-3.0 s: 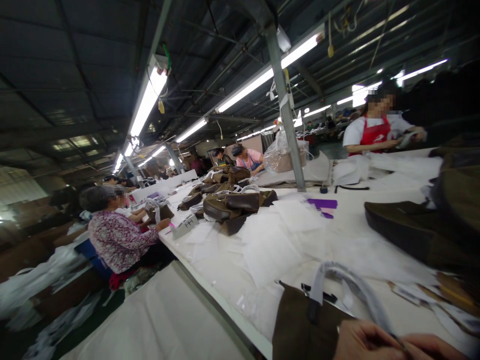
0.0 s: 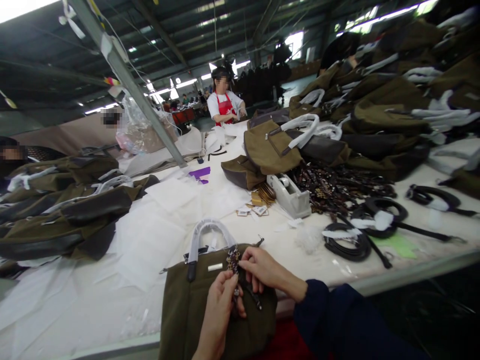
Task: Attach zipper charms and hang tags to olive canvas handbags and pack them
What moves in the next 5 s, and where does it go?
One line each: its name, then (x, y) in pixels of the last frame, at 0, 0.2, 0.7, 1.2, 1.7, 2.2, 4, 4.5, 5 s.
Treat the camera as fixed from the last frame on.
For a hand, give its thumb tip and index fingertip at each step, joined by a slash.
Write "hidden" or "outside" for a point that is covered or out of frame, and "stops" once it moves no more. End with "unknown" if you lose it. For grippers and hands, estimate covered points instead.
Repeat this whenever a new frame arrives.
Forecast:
white tissue wrapping sheet: hidden hidden hidden hidden hidden hidden hidden (215, 203) (250, 297)
left hand: (238, 273)/(240, 279) (238, 270)/(239, 283) (238, 273)/(241, 284) (231, 270)/(232, 268) (234, 268)/(235, 268) (232, 267)/(234, 269) (232, 272)/(239, 284) unknown
right hand: (241, 263)/(243, 264) (238, 263)/(240, 265) (229, 265)/(236, 270) (229, 262)/(236, 273) (235, 289)/(240, 297) (239, 279)/(243, 284) (234, 219)/(231, 216) (226, 202)/(226, 203) (295, 310)/(277, 308)

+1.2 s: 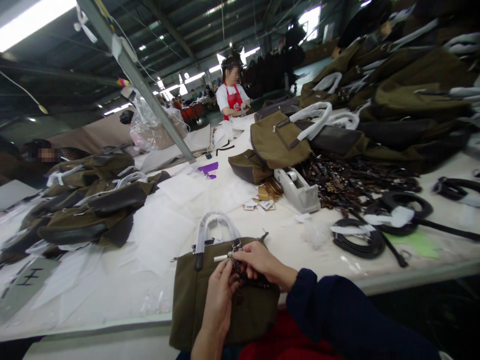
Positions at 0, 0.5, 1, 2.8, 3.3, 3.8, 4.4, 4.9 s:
leopard-print tassel charm: (239, 266) (239, 265) (237, 265) (236, 267) hidden hidden (225, 261) (237, 270)
white tissue wrapping sheet: hidden hidden hidden hidden (221, 198) (252, 287) (246, 293) (247, 292)
left hand: (235, 262)/(237, 260) (238, 260)/(240, 260) (236, 259)/(239, 261) (236, 264)/(244, 275) unknown
right hand: (234, 254)/(241, 265) (239, 280)/(244, 288) (243, 270)/(247, 275) (239, 214)/(237, 211) (232, 197)/(232, 199) (296, 302)/(278, 299) (270, 299)/(261, 297) (261, 266)/(256, 259)

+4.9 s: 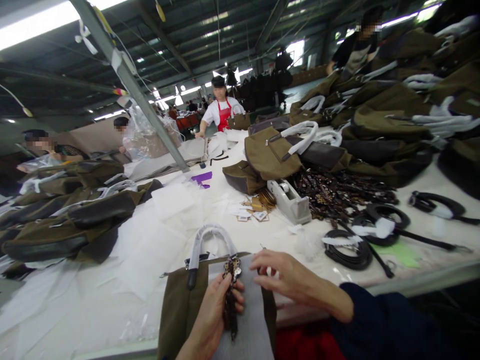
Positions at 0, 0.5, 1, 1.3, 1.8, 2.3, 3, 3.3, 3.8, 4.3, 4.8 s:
olive canvas handbag with wrapped handles: (216, 310) (216, 312) (231, 309) (229, 280) stops
leopard-print tassel charm: (231, 285) (232, 285) (251, 285) (250, 271) (248, 273) (253, 273) (249, 272) (248, 271) (245, 269) (232, 279) (251, 268)
white tissue wrapping sheet: (241, 310) (245, 310) (260, 307) (243, 295) (242, 294) (232, 301) (225, 297) (223, 295) (221, 289) (216, 284) (218, 277)
left hand: (232, 273)/(239, 283) (233, 275)/(239, 283) (255, 278)/(258, 285) (256, 264)/(254, 265) (257, 266)/(252, 272) (254, 274)/(251, 276) (246, 275)/(255, 266) (253, 278)/(259, 279) (243, 278)/(244, 291) (249, 294)/(259, 272) (250, 286)/(255, 271)
right hand: (256, 280)/(251, 273) (228, 256)/(242, 258) (253, 245)/(264, 257) (261, 237)/(267, 252) (261, 256)/(256, 253) (265, 275)/(257, 264) (260, 266)/(258, 270) (256, 267)/(258, 270) (257, 266)/(259, 267) (258, 265)/(257, 267) (260, 272)/(262, 274)

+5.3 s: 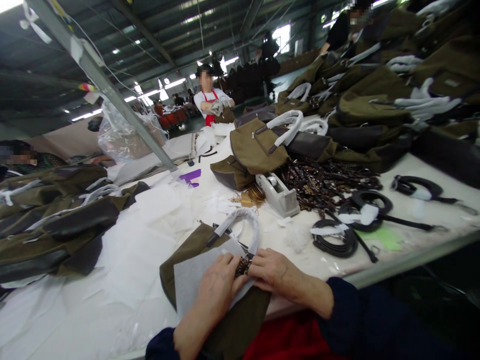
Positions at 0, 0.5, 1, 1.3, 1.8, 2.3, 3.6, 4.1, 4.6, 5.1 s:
left hand: (244, 276)/(244, 263) (243, 275)/(243, 264) (242, 271)/(242, 265) (241, 273)/(243, 264) (237, 272)/(241, 269) (234, 276)/(237, 276) (233, 277)/(238, 275) (232, 267)/(234, 270) (238, 277)/(243, 271) (239, 274)/(242, 270)
right hand: (253, 280)/(256, 278) (250, 280)/(258, 281) (253, 278)/(260, 280) (254, 279)/(260, 280) (245, 264)/(246, 270) (242, 264)/(247, 268) (245, 263)/(248, 266) (246, 261)/(248, 261) (245, 259)/(246, 260) (235, 252)/(235, 253)

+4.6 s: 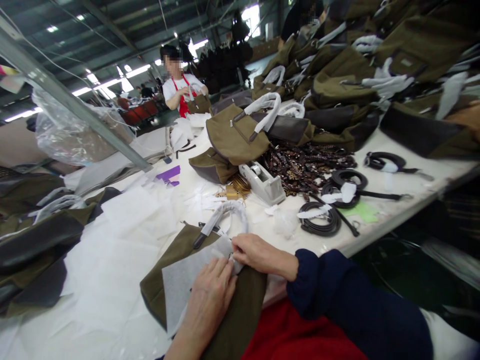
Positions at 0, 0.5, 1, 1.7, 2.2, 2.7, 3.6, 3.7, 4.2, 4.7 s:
white tissue wrapping sheet: (193, 278) (193, 282) (194, 285) (196, 289) (191, 293) (193, 291) (199, 281) stops
piece of clear tape: hidden hidden hidden hidden hidden hidden hidden hidden (268, 180) (279, 191)
left hand: (231, 276)/(235, 268) (231, 272)/(234, 267) (232, 272)/(236, 273) (231, 268)/(235, 272) (232, 273)/(237, 266) (226, 280)/(241, 273) (223, 266)/(234, 255) stops
right hand: (236, 255)/(237, 256) (224, 250)/(225, 250) (237, 262)/(239, 269) (248, 279)/(237, 275) (244, 284)/(234, 269) (250, 282)/(238, 272) (265, 211)/(258, 204) (276, 181)/(272, 181) (270, 176)/(274, 180) (279, 189)/(285, 195)

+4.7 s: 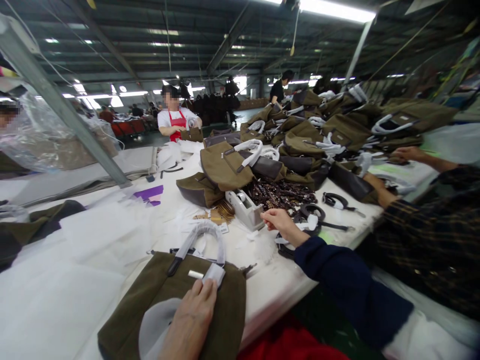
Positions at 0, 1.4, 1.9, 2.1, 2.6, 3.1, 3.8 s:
white tissue wrapping sheet: (174, 312) (174, 314) (167, 306) (165, 307) (182, 310) (172, 327) (166, 324)
piece of clear tape: (260, 217) (215, 277) hidden hidden hidden hidden hidden
left hand: (202, 295)/(215, 282) (206, 298)/(215, 286) (200, 290)/(210, 284) (200, 288)/(208, 282) (178, 311)/(178, 307) (163, 332)/(161, 325) (155, 338)/(152, 343)
right hand: (260, 215)/(265, 220) (219, 284)/(226, 289) (215, 279)/(210, 274) (209, 276)/(206, 273) (199, 305)/(195, 284) (185, 314)/(185, 301) (185, 313)/(187, 304)

